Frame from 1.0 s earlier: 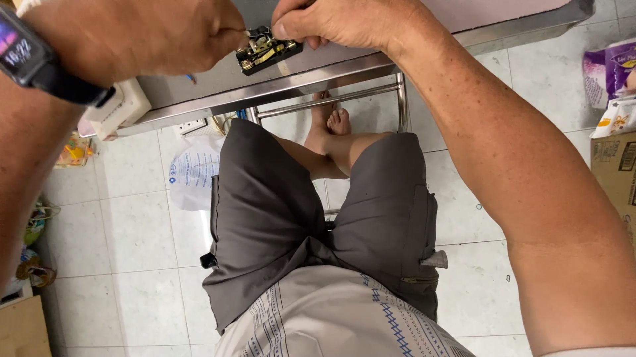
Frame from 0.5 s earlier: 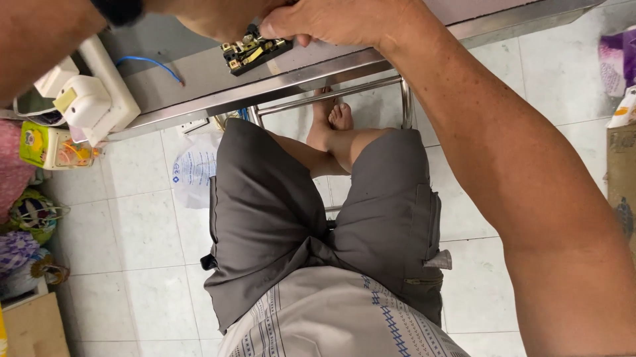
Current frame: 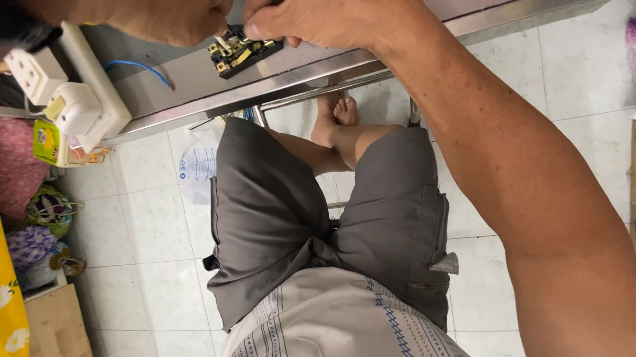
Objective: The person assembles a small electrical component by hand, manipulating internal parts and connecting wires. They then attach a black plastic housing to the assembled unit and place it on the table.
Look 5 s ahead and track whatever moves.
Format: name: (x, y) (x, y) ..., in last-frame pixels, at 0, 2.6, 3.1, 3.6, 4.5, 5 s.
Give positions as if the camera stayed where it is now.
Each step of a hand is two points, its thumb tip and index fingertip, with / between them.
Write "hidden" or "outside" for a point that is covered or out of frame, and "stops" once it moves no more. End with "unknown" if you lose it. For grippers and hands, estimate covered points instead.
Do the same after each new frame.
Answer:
black breaker base with brass contacts: (244, 52) (238, 49) (237, 51) (244, 48) (235, 44) (233, 42)
right hand: (253, 27)/(262, 40) (249, 31)/(252, 40) (252, 28)/(257, 41) (253, 28)/(260, 41) (257, 17)/(282, 43) (265, 22)/(257, 34)

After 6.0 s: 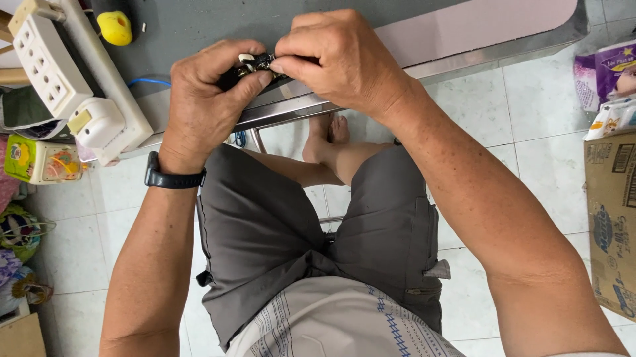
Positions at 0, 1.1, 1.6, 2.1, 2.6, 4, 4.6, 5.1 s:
black breaker base with brass contacts: (254, 70) (268, 75) (266, 79) (265, 79) (261, 75) (275, 73) stops
left hand: (271, 73)/(265, 55) (258, 48)/(273, 49) (258, 49)/(270, 58) (274, 92)/(253, 21) (266, 80)/(243, 20) (261, 101)/(274, 15) (267, 98)/(277, 12) (265, 101)/(268, 12)

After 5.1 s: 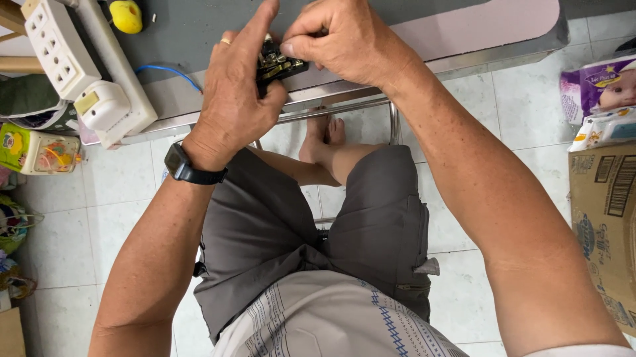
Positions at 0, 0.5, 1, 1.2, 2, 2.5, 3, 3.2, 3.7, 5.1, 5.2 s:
black breaker base with brass contacts: (279, 64) (277, 65) (279, 64) (280, 64) (282, 61) (269, 62) (268, 64) (270, 64) (264, 71) (273, 64) (273, 64)
small switch lever with metal link: hidden hidden hidden hidden hidden hidden hidden hidden (273, 63) (324, 96) (324, 103)
left hand: (266, 90)/(273, 5) (262, 91)/(268, 1) (265, 88)/outside (267, 89)/(276, 4) (266, 86)/(276, 1) (269, 78)/(258, 16) (260, 53)/(267, 45) (261, 47)/(271, 45) (260, 54)/(270, 46) (315, 112)/(314, 78) (319, 122)/(320, 81)
right hand: (283, 44)/(291, 61) (284, 45)/(292, 62) (285, 44)/(293, 61) (285, 44)/(294, 61) (287, 44)/(301, 64) (284, 48)/(285, 60) (284, 60)/(287, 63) (285, 58)/(286, 63) (277, 58)/(279, 65) (333, 93)/(333, 89) (332, 106)/(333, 101)

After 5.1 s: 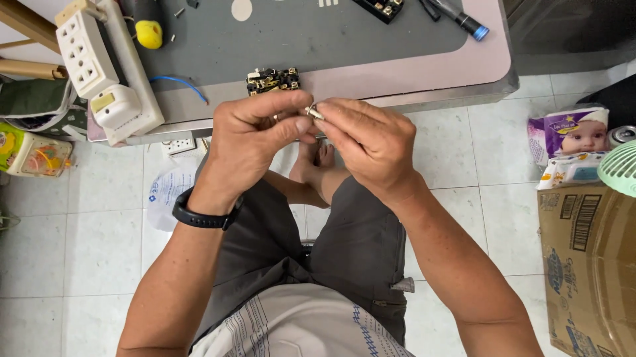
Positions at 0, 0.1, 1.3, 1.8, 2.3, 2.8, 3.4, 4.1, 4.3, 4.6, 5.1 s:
small switch lever with metal link: (314, 113) (314, 119) (300, 157) (287, 92) (279, 89) stops
left hand: (306, 126)/(307, 98) (309, 134)/(311, 100) (287, 153)/(294, 154) (260, 79)/(266, 73) (265, 81)/(271, 73) (266, 78)/(273, 73) (268, 78)/(273, 74) (261, 72)/(266, 76) (263, 72)/(268, 77) (262, 71)/(268, 76) (261, 73)/(260, 86)
right hand: (322, 111)/(321, 107) (320, 121)/(321, 117) (303, 157)/(307, 152) (294, 86)/(297, 90) (286, 83)/(287, 88) (286, 75)/(284, 80) (290, 72)/(291, 78) (291, 74)/(294, 81) (291, 72)/(294, 81) (292, 73)/(293, 79) (290, 74)/(300, 87)

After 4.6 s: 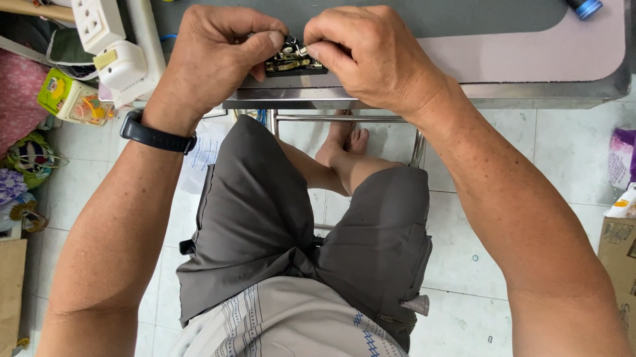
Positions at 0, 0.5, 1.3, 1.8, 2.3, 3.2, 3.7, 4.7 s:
black breaker base with brass contacts: (293, 59) (291, 61) (288, 59) (287, 58) (287, 58) (290, 58) (290, 58) (307, 54)
small switch lever with metal link: (303, 51) (301, 55) (299, 53) (298, 51) (297, 52) (296, 52) (297, 52) (316, 45)
left hand: (280, 35)/(287, 41) (279, 36)/(277, 54) (281, 34)/(280, 49) (280, 35)/(281, 48) (279, 36)/(282, 46) (278, 42)/(290, 35) (281, 40)/(290, 38) (296, 47)/(295, 35)
right hand: (316, 40)/(316, 48) (314, 41)/(324, 60) (312, 40)/(308, 50) (311, 40)/(307, 48) (313, 40)/(309, 53) (310, 38)/(309, 49) (313, 36)/(309, 51) (315, 53)/(308, 47)

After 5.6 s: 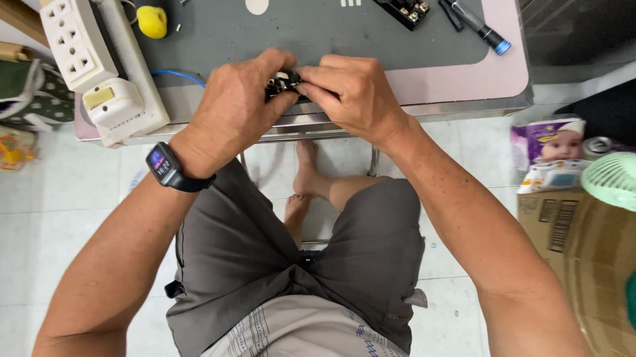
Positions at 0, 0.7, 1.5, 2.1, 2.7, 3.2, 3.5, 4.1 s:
black breaker base with brass contacts: (288, 85) (280, 113) (288, 75) (313, 66) stops
black plastic housing with white label: hidden outside outside outside outside outside outside (255, 32)
left hand: (293, 94)/(290, 66) (281, 130)/(276, 91) (288, 96)/(277, 47) (297, 93)/(299, 37) outside outside unknown
right hand: (301, 81)/(297, 76) (291, 107)/(290, 99) (295, 72)/(294, 60) (318, 69)/(317, 55) (322, 72)/(322, 61) (322, 74)/(321, 62) (320, 76)/(320, 62) (319, 74)/(318, 57)

